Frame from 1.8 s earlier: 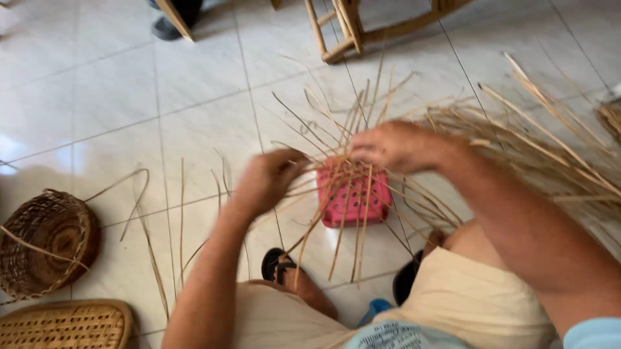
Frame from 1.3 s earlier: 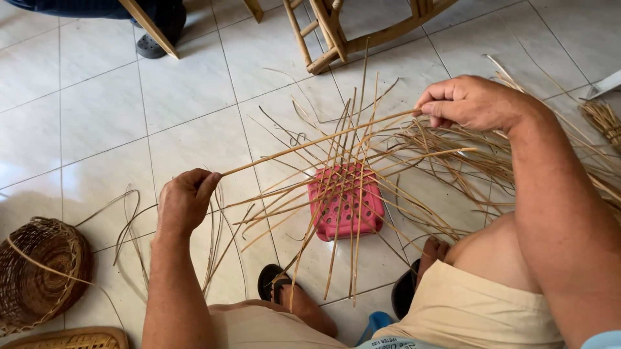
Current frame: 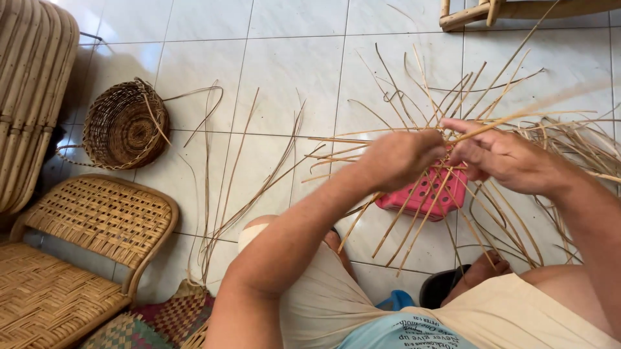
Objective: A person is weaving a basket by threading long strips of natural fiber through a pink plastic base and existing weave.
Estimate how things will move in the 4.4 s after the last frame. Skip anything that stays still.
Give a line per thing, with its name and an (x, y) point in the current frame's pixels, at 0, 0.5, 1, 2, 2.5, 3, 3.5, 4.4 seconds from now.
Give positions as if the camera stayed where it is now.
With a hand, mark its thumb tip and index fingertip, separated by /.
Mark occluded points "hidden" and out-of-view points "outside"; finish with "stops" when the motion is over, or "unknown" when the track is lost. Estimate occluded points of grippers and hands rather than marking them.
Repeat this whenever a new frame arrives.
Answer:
long thin rattan weaving strip: (466, 135) (319, 96) (355, 35) (530, 68) (423, 139) (427, 126) (430, 135) (403, 53)
left hand: (434, 146)/(433, 150) (291, 108)/(289, 112) (361, 62)/(383, 79) (226, 121)/(229, 122) (415, 134)/(413, 133) (315, 111)/(303, 124) (419, 134)/(425, 132) (440, 211)/(447, 168)

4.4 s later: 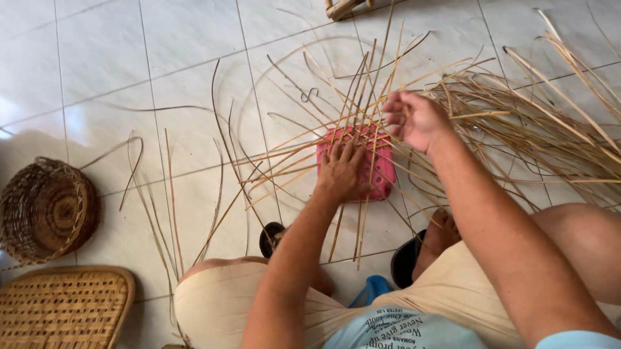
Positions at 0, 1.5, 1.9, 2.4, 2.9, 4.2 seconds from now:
woven rattan basket base with radiating spokes: (355, 143) (344, 167) (348, 169) (354, 166) stops
long thin rattan weaving strip: (281, 60) (276, 136) (278, 140) (304, 157) (301, 185) (296, 190)
left hand: (372, 193)/(365, 151) (333, 192)/(324, 171) (346, 187)/(346, 164) (346, 169)/(347, 164) (348, 175)/(349, 148) (347, 175)/(349, 143)
right hand: (405, 93)/(394, 97) (366, 160)/(367, 163) (364, 165)/(364, 167) (367, 138)/(364, 135) (362, 145)/(359, 140) (361, 148)/(358, 147)

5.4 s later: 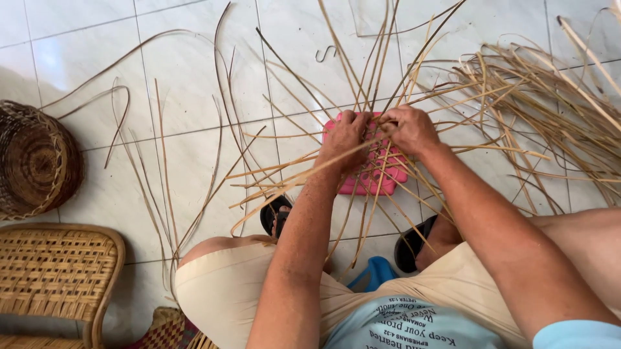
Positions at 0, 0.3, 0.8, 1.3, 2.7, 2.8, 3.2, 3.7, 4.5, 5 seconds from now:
woven rattan basket base with radiating spokes: (375, 150) (373, 139) (364, 139) (363, 139) (365, 136) (369, 139) (366, 138) (367, 144) (371, 144) (384, 117)
long thin rattan weaving strip: (306, 174) (307, 157) (304, 154) (302, 165) (301, 154) (304, 149) (312, 155) (307, 140) (303, 136) (296, 144)
left hand: (365, 153)/(372, 117) (359, 142)/(362, 108) (351, 141)/(350, 106) (356, 139)/(349, 103) (357, 145)/(352, 107) (357, 144)/(352, 107) (354, 116)/(353, 95) (362, 128)/(360, 102) (361, 127)/(359, 110) (393, 83)/(380, 86)
right hand: (383, 126)/(380, 123) (379, 114)/(376, 110) (367, 104)/(364, 100) (363, 103)/(363, 102) (368, 106)/(368, 106) (371, 104)/(370, 104) (371, 103)/(369, 98) (378, 105)/(379, 107) (380, 103)/(382, 98) (405, 66)/(403, 61)

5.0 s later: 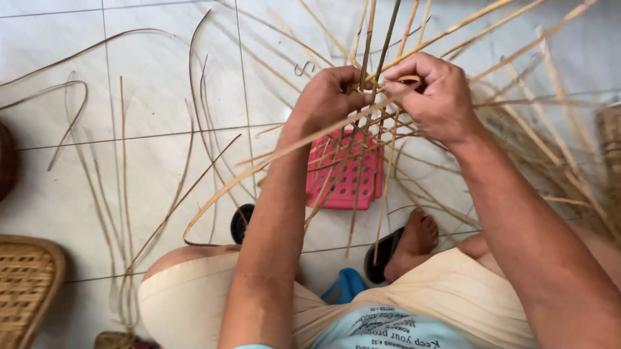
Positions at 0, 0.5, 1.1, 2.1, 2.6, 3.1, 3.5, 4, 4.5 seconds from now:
woven rattan basket base with radiating spokes: (367, 131) (400, 157) (389, 151) (393, 152) (391, 155) (392, 159) (390, 163) stops
long thin rattan weaving strip: (281, 152) (335, 205) (280, 131) (294, 57) (302, 53) (286, 77) (282, 69) (292, 56) (280, 83)
left hand: (375, 100)/(363, 103) (408, 130)/(392, 119) (403, 108)/(384, 114) (401, 118)/(390, 116) (397, 115)/(385, 120) (396, 122)/(386, 127) (395, 128)/(383, 133) (390, 129)/(377, 135) (389, 132)/(376, 136)
right hand: (388, 86)/(387, 81) (429, 106)/(433, 100) (411, 108)/(417, 107) (417, 108)/(420, 106) (416, 113)/(411, 115) (419, 119)/(408, 126) (408, 128)/(406, 132) (411, 128)/(406, 134) (412, 127)/(399, 135)

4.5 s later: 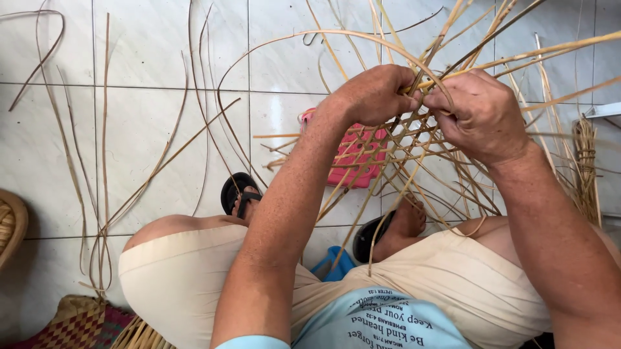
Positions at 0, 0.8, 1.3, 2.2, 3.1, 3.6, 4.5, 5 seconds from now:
woven rattan basket base with radiating spokes: (409, 136) (402, 136) (403, 127) (389, 140) (402, 103) (352, 135) (338, 145) (338, 146)
long thin rattan weaving strip: (310, 32) (320, 27) (304, 131) (302, 141) (290, 93) (251, 55) (311, 58) (311, 53)
left hand: (415, 102)/(402, 104) (409, 104)/(408, 104) (410, 103)/(406, 102) (403, 111)/(401, 114) (411, 76)/(408, 69) (353, 120)/(348, 111) (337, 127)/(336, 111) (338, 127)/(343, 121)
right hand: (441, 98)/(428, 103) (422, 110)/(424, 95) (433, 87)/(428, 95) (411, 108)/(412, 103) (433, 109)/(468, 54) (391, 130)/(393, 114) (344, 148)/(354, 119) (344, 148)/(353, 117)

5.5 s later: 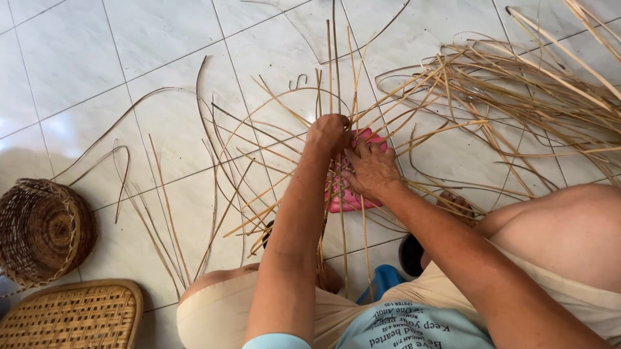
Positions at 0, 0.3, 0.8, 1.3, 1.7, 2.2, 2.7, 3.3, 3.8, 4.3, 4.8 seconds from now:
long thin rattan weaving strip: (281, 94) (289, 116) (238, 140) (270, 142) (256, 119) (272, 118) (277, 111) (284, 143) (274, 108) (274, 108) (264, 86)
left hand: (347, 134)/(349, 126) (348, 129)/(346, 128) (341, 110)/(338, 108) (342, 131)/(341, 132) (339, 131)/(343, 130) (347, 123)/(348, 126) (352, 125)/(351, 124) (344, 93)/(346, 88) (281, 102)/(288, 79) (332, 110)/(348, 92) (331, 122)/(329, 124)
right hand: (342, 174)/(346, 149) (343, 174)/(345, 144) (347, 141)/(360, 116) (346, 157)/(350, 139) (340, 157)/(344, 149) (347, 147)/(352, 144) (347, 148)/(356, 142) (345, 149)/(347, 142) (347, 148)/(345, 137) stops

